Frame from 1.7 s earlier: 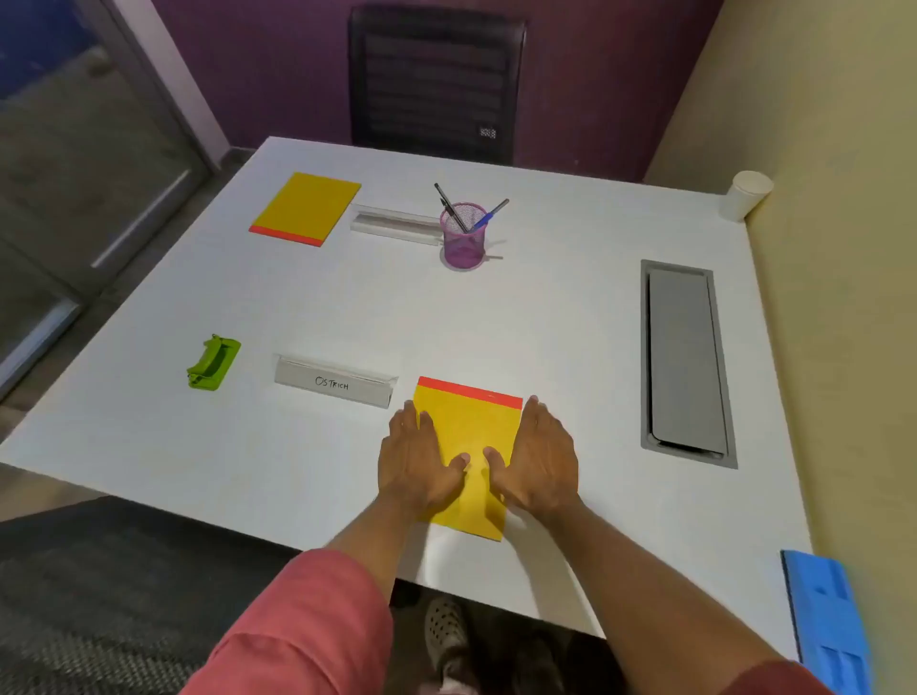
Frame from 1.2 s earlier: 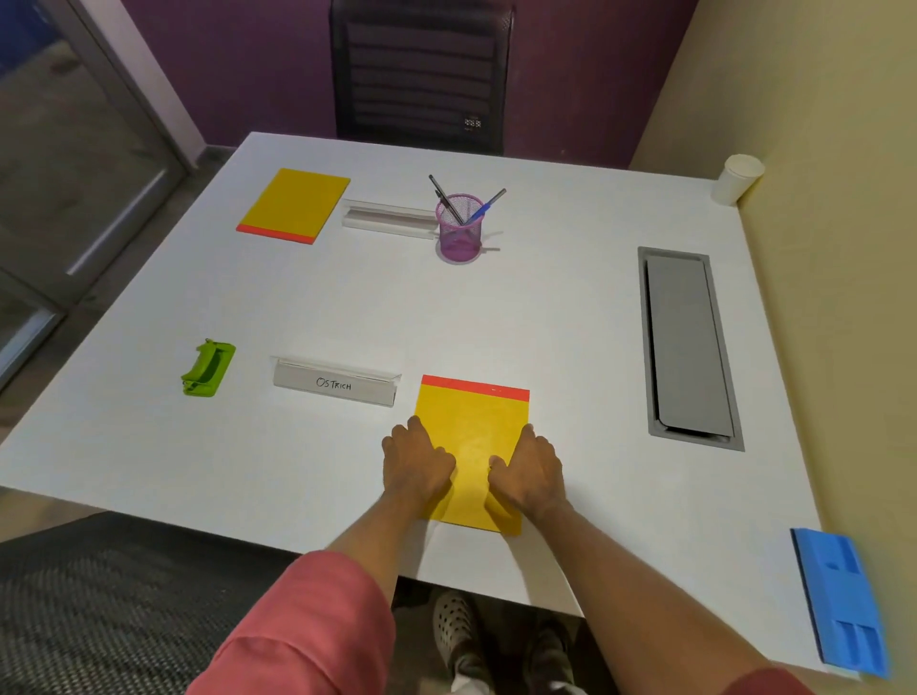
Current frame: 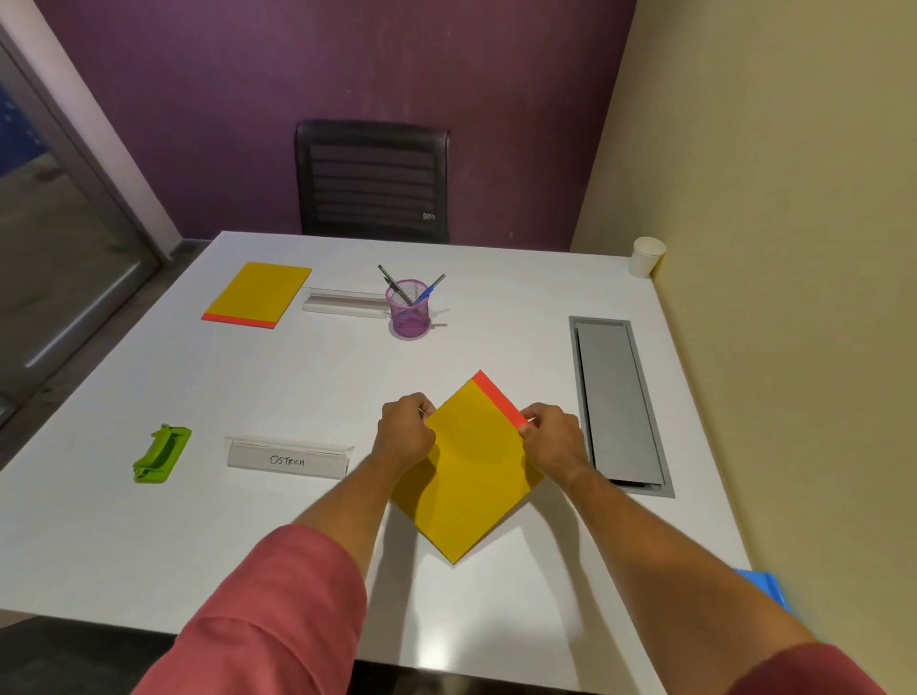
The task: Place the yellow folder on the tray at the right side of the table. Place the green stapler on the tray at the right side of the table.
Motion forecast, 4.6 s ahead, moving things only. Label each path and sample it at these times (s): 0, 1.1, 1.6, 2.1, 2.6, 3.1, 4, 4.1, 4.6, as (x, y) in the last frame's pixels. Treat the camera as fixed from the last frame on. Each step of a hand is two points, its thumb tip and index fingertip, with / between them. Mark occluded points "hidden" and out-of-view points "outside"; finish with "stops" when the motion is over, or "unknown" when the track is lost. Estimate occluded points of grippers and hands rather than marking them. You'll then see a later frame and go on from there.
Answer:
yellow folder with red strip: (468, 466) (602, 388) (636, 404) (638, 402) stops
left hand: (419, 429)/(436, 420) (583, 406)/(545, 348) (597, 407)/(560, 353) (597, 412)/(559, 362) (592, 418)/(554, 365) (547, 410)/(504, 356) (331, 438)/(256, 401) (304, 440)/(225, 408) (211, 460)/(122, 453)
right hand: (521, 426)/(522, 417) (634, 432)/(634, 419) (653, 440)/(655, 441) (657, 436)/(648, 443) (674, 417)/(658, 437) (570, 404)/(600, 365) (345, 421)/(361, 356) (317, 423)/(332, 358) (215, 437)/(231, 379)

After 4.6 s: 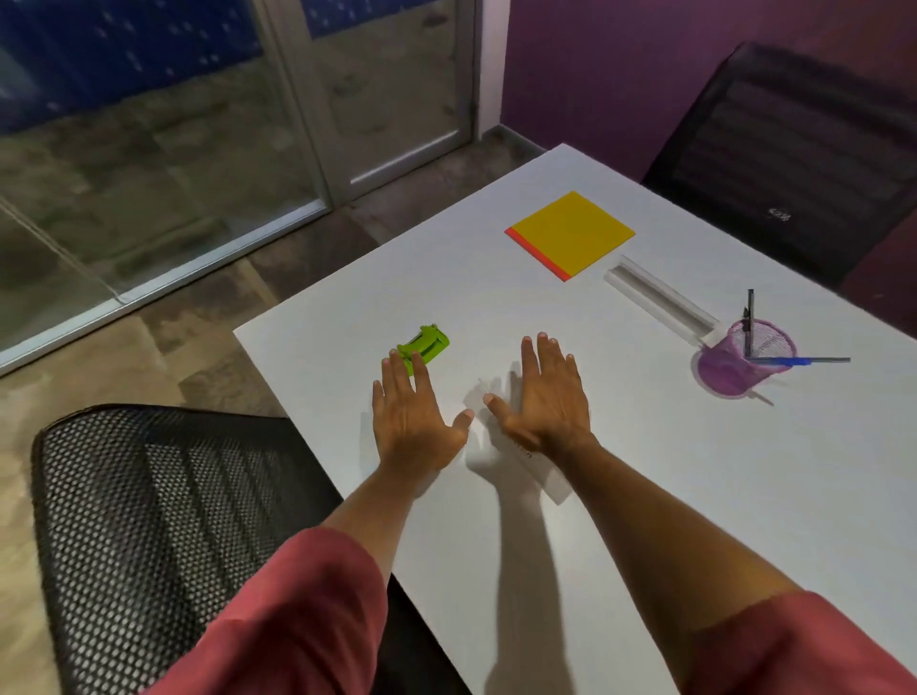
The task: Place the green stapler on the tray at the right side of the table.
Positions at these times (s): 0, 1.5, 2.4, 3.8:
green stapler: (423, 347) (435, 334) (638, 434) outside
left hand: (467, 405)/(408, 349) (405, 354)/(416, 343) (600, 442)/(593, 426) outside
right hand: (483, 388)/(523, 333) (466, 323)/(455, 311) (688, 446)/(690, 436) outside

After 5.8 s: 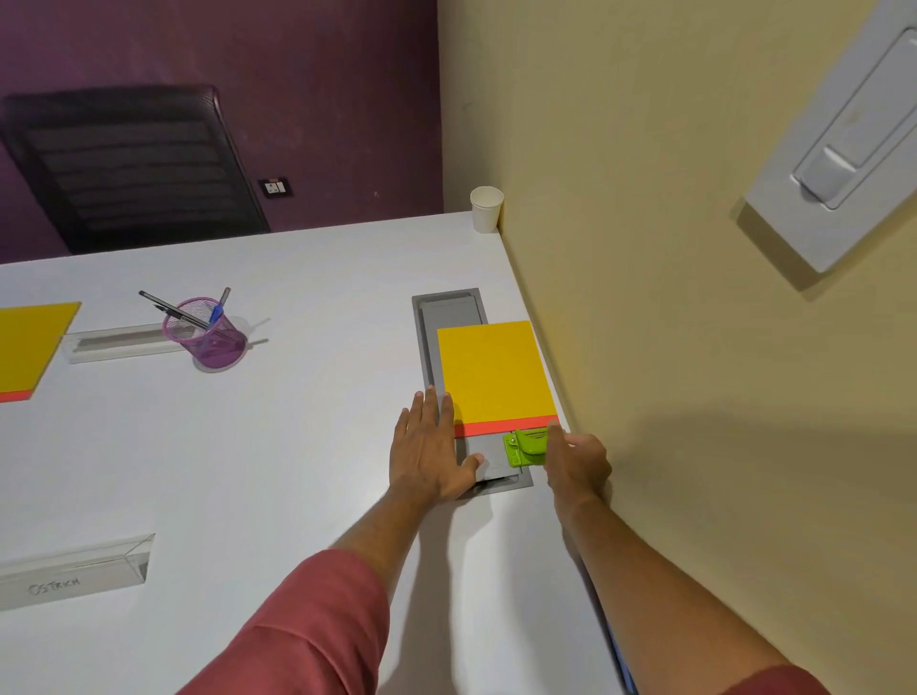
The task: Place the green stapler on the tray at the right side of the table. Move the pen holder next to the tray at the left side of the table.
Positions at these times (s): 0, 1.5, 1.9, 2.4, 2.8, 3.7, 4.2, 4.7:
left hand: (482, 447)/(442, 387) outside unknown
right hand: (553, 422)/(550, 442) outside unknown

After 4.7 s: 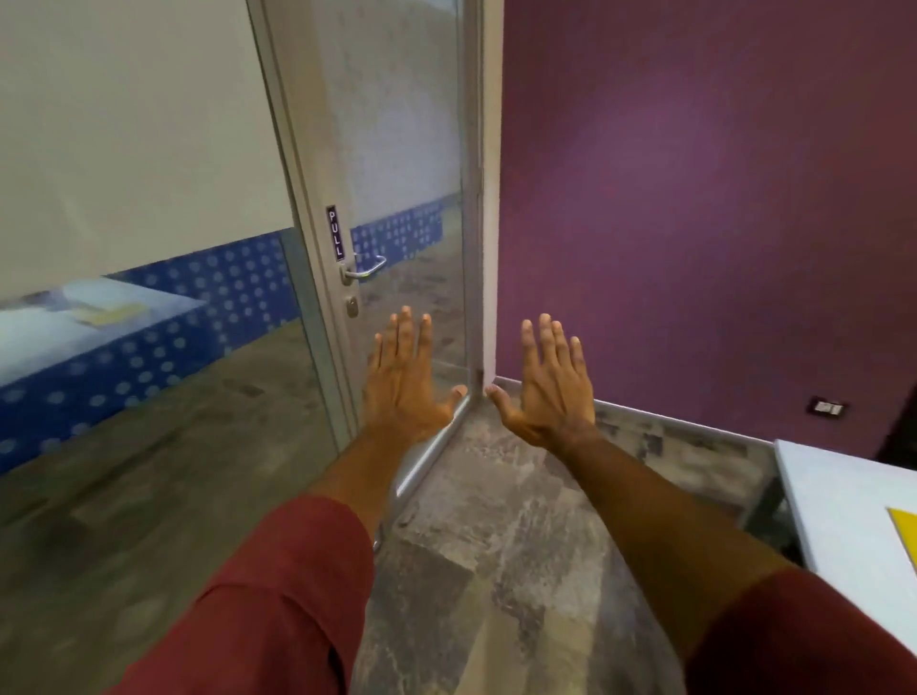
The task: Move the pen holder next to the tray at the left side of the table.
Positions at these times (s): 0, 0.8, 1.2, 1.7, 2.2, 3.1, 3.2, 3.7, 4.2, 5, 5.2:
left hand: (464, 385)/(421, 313) (598, 286)/(585, 244) (657, 262)/(649, 225) (726, 241)/(730, 209) (840, 245)/(851, 213) outside outside outside outside outside outside
right hand: (490, 383)/(533, 320) (611, 287)/(651, 258) (669, 263)/(710, 240) (741, 243)/(787, 225) (855, 247)/(913, 233) outside outside outside outside outside outside

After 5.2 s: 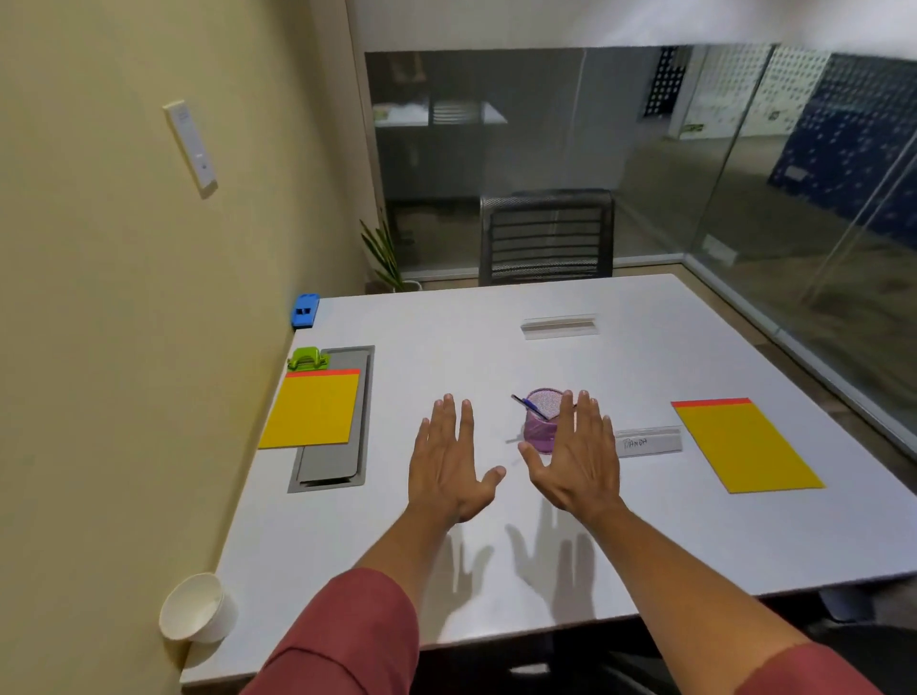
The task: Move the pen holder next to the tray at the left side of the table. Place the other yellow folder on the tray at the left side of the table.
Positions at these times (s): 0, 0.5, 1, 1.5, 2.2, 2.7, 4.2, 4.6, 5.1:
purple mesh pen holder: (543, 421) (543, 421) (547, 419) (541, 414) (431, 404) (327, 449) (229, 500) (243, 486) (243, 486)
left hand: (502, 462)/(463, 397) (533, 440)/(503, 413) (529, 414)/(524, 410) (519, 413)/(520, 403) (420, 413)/(411, 406) (312, 464)/(304, 461) (238, 511)/(178, 531) (276, 471)/(206, 461) (370, 413)/(320, 373)
right hand: (526, 440)/(574, 394) (573, 423)/(586, 414) (574, 414)/(569, 416) (565, 412)/(559, 412) (458, 398)/(452, 399) (351, 435)/(344, 438) (255, 468)/(266, 457) (286, 456)/(296, 409) (389, 401)/(408, 352)

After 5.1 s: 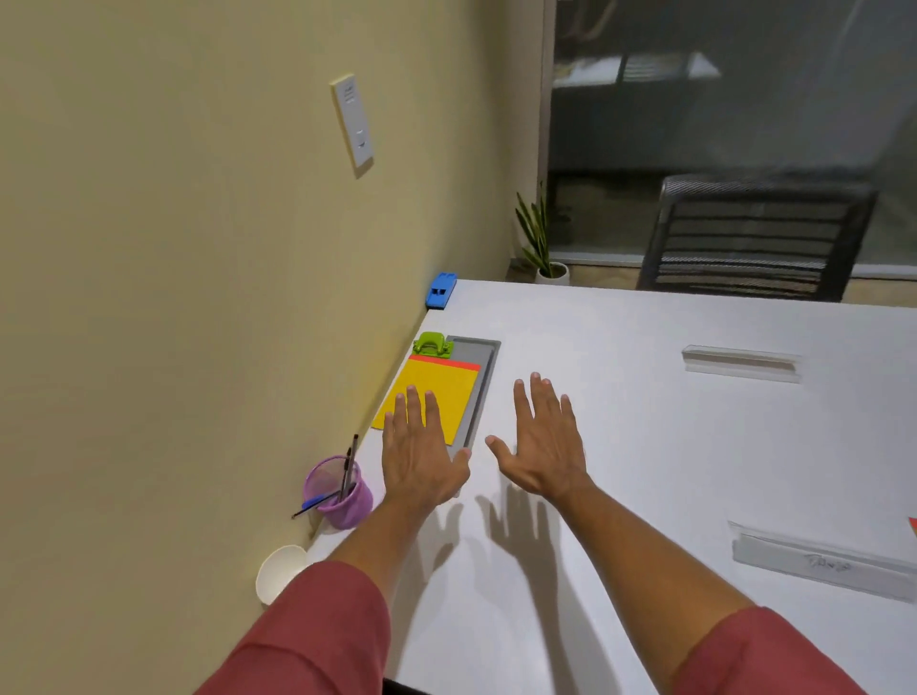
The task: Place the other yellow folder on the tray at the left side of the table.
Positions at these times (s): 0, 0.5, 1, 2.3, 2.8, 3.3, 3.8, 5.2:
yellow folder with red strip: (913, 526) (913, 526) (913, 526) outside outside outside outside (560, 373)
left hand: (473, 440)/(430, 383) (596, 430)/(573, 363) (724, 492)/(717, 415) outside outside outside outside (515, 399)/(504, 378)
right hand: (496, 431)/(530, 376) (623, 432)/(682, 391) (764, 500)/(863, 487) outside outside outside outside (606, 416)/(608, 414)

